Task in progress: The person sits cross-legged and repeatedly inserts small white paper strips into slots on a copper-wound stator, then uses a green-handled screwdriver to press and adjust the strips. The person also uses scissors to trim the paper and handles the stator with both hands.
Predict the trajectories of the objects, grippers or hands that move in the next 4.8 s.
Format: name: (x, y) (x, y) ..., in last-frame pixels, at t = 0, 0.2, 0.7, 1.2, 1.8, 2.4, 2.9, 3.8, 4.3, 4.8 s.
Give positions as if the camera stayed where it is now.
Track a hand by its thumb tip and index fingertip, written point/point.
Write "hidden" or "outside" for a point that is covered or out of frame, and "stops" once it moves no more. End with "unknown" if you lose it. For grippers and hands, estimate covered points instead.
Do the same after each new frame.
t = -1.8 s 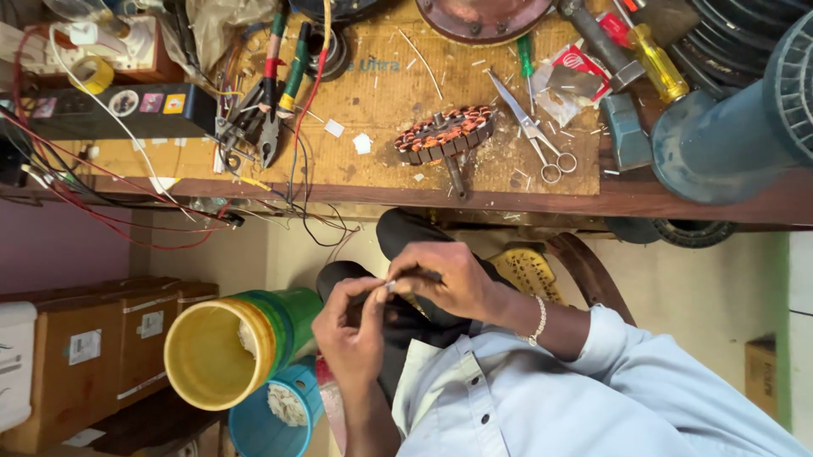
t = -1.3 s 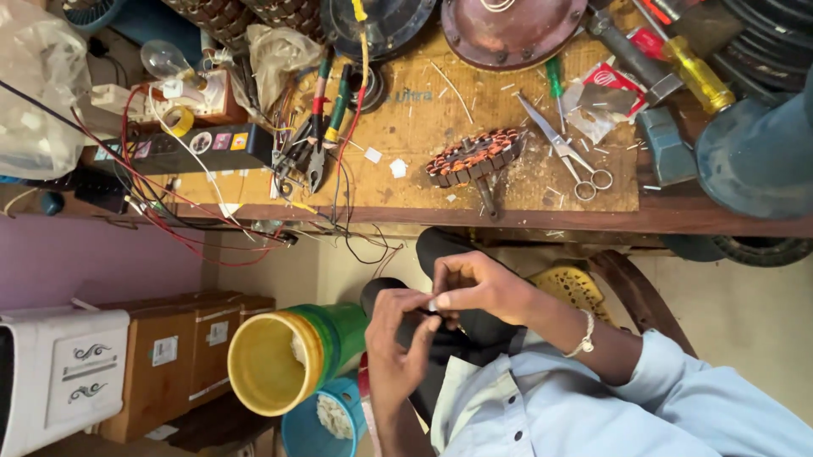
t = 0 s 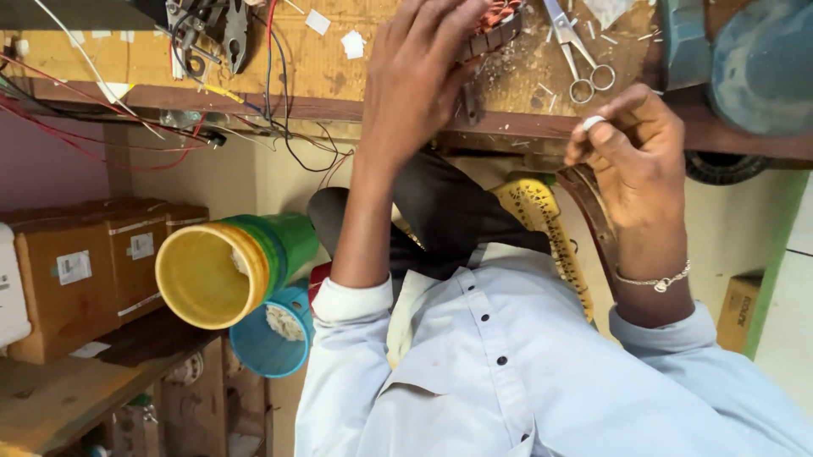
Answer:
copper-wound stator with shaft: (483, 30) (475, 28) (461, 33) (456, 15) (462, 40) (468, 45) (463, 48) (467, 33) (464, 32) (464, 47)
small white paper strip: (592, 123) (580, 95) (493, 54) (485, 54) (515, 58) (500, 49) (493, 46) (488, 45) (477, 43) (484, 60)
left hand: (471, 64)/(477, 1) (470, 50)/outside (477, 59)/(455, 3) (463, 51)/outside (476, 63)/(481, 0) (487, 64)/(486, 4) (483, 67)/(487, 9) (479, 60)/(481, 8) (478, 58)/(471, 13) (479, 65)/(474, 24)
right hand: (596, 124)/(608, 119) (582, 81)/(595, 74) (508, 47)/(509, 46) (487, 51)/(503, 42) (516, 46)/(527, 49) (511, 39)/(516, 43) (515, 45)/(514, 40) (513, 46)/(506, 42) (496, 60)/(497, 44) (495, 62)/(493, 54)

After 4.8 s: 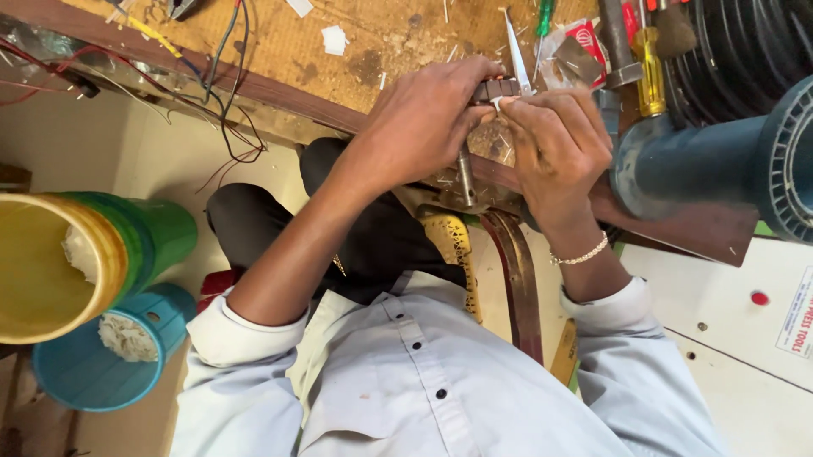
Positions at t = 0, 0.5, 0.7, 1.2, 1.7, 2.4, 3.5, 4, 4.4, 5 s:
copper-wound stator with shaft: (493, 90) (479, 126) (464, 130) (460, 129) (457, 133) (496, 59) (488, 50) (492, 64) (502, 50) (482, 74)
small white paper strip: (498, 105) (488, 137) (476, 144) (478, 151) (470, 157) hidden hidden hidden hidden hidden
left hand: (487, 108)/(492, 71) (480, 155)/(486, 93) (474, 159)/(459, 103) (477, 153)/(455, 116) (469, 154)/(448, 121) (471, 99)/(508, 56) (480, 98)/(520, 66) (489, 108)/(503, 51) (494, 113)/(501, 53) (455, 121)/(448, 49)
right hand: (505, 110)/(510, 103) (488, 137)/(500, 93) (478, 144)/(489, 101) (471, 144)/(488, 106) (467, 152)/(486, 130) (553, 116)/(553, 102) (527, 108)/(522, 114) (508, 106)/(520, 103) (502, 107)/(518, 105) (530, 102)/(530, 101)

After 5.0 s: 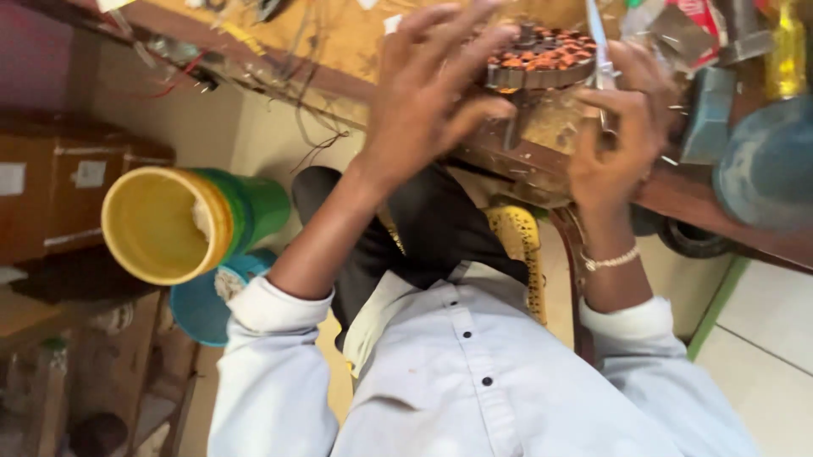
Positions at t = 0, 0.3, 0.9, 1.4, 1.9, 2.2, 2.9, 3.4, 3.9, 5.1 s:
steel scissors: (603, 71) (607, 79) (631, 125) (656, 188) (440, 207) (433, 215) (426, 216) (442, 193) (433, 208) (481, 208)
small white paper strip: (393, 24) (393, 24) (429, 34) (396, 92) (418, 153) (410, 167) (392, 172) (379, 162) (404, 170) (416, 160)
left hand: (500, 115)/(496, 38) (413, 94)/(394, 37) (437, 117)/(406, 34) (385, 103)/(372, 79) (399, 154)/(404, 151) (392, 166)/(397, 163) (373, 172)/(379, 169) (361, 179)/(364, 173) (386, 179)/(386, 167) (396, 171)/(399, 153)
right hand: (592, 95)/(590, 94) (625, 142)/(634, 130) (639, 178)/(662, 149) (643, 230)/(680, 182) (460, 276)/(441, 241) (458, 279)/(439, 248) (458, 276)/(439, 248) (455, 258)/(449, 242) (452, 274)/(435, 247) (480, 275)/(469, 247)

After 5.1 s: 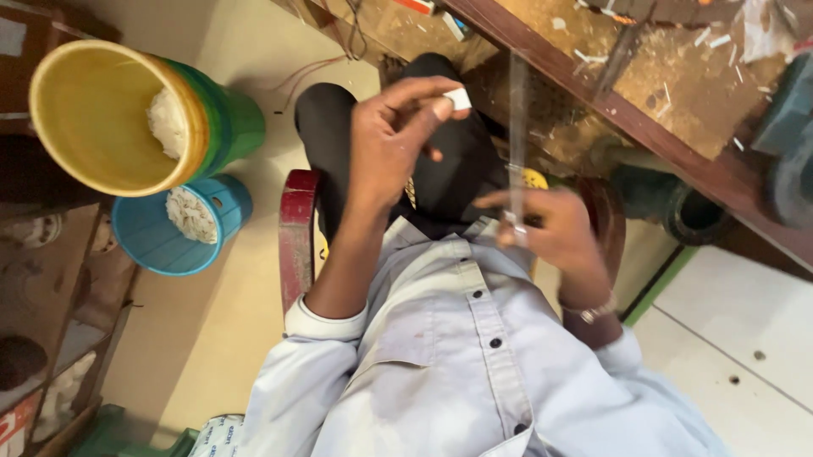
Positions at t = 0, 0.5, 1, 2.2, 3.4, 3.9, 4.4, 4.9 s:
steel scissors: (516, 165) (755, 84) (757, 62) stops
small white paper strip: (457, 99) (452, 118) (507, 159) (500, 172) (530, 143) (546, 145) (502, 169) (487, 180)
left hand: (446, 103)/(451, 83) (438, 120)/(443, 109) (496, 154)/(492, 157) (487, 172)/(486, 173) (517, 161)/(518, 149) (545, 154)/(542, 145) (491, 172)/(493, 164) (475, 183)/(476, 181)
right hand: (498, 237)/(490, 207) (701, 125)/(743, 112) (716, 104)/(733, 69) (517, 189)/(530, 176) (539, 138)/(537, 135) (553, 144)/(551, 127) (510, 180)/(522, 171) (499, 201)/(517, 190)

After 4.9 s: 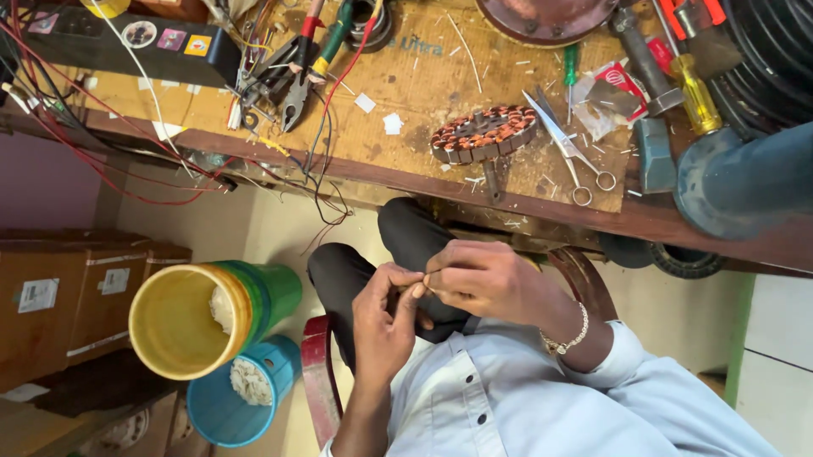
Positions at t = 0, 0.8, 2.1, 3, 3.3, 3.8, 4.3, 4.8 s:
copper-wound stator with shaft: (484, 135) (484, 135) (484, 135) (505, 133) (493, 136) (491, 136) (482, 132) (482, 133)
small white paper strip: (423, 281) (422, 263) (453, 307) (579, 240) (571, 201) (522, 134) (509, 132) (501, 132)
left hand: (419, 284)/(420, 282) (418, 267)/(413, 269) (456, 308)/(446, 295) (476, 173)/(495, 130) (489, 149)/(491, 106) (490, 155)/(494, 107) (491, 145)/(491, 108) (491, 143)/(487, 105)
right hand: (433, 295)/(440, 284) (429, 261)/(431, 249) (459, 303)/(459, 304) (582, 244)/(586, 237) (577, 192)/(583, 190) (538, 130)/(536, 129) (530, 131)/(524, 130) (525, 130)/(511, 124)

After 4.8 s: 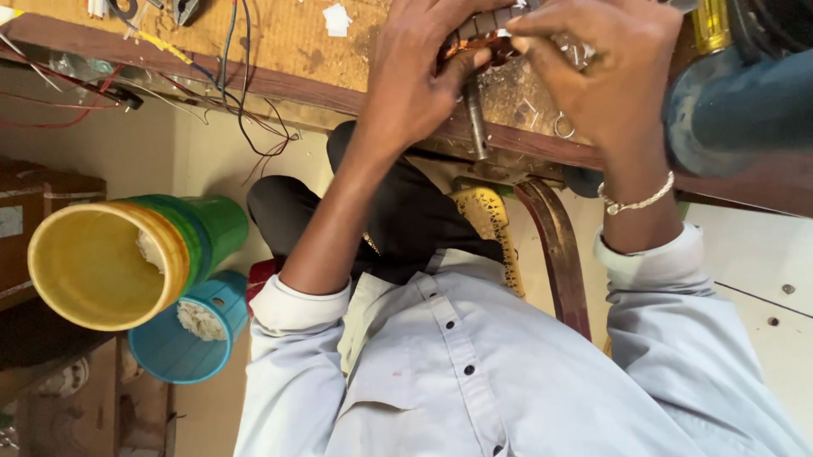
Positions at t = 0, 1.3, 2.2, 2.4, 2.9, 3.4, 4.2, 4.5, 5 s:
copper-wound stator with shaft: (475, 36) (498, 19) (502, 14) (502, 18) (472, 55) (474, 65) (476, 73) (483, 69) (490, 75)
small white paper strip: (503, 33) (505, 20) (494, 29) (495, 33) (484, 73) (484, 84) (492, 88) (501, 83) (506, 89)
left hand: (484, 53)/outside (491, 39)/outside (491, 41)/(471, 13) (480, 44)/(479, 5) (481, 90)/(477, 7) (485, 90)/(464, 33) (477, 87)/(482, 23) (483, 92)/(488, 22) (489, 98)/(498, 30)
right hand: (535, 31)/(519, 21) (528, 37)/(523, 22) (509, 43)/(506, 29) (511, 42)/(499, 27) (479, 77)/(500, 15) (481, 90)/(494, 37) (481, 96)/(502, 39) (482, 94)/(505, 37) (497, 101)/(515, 46)

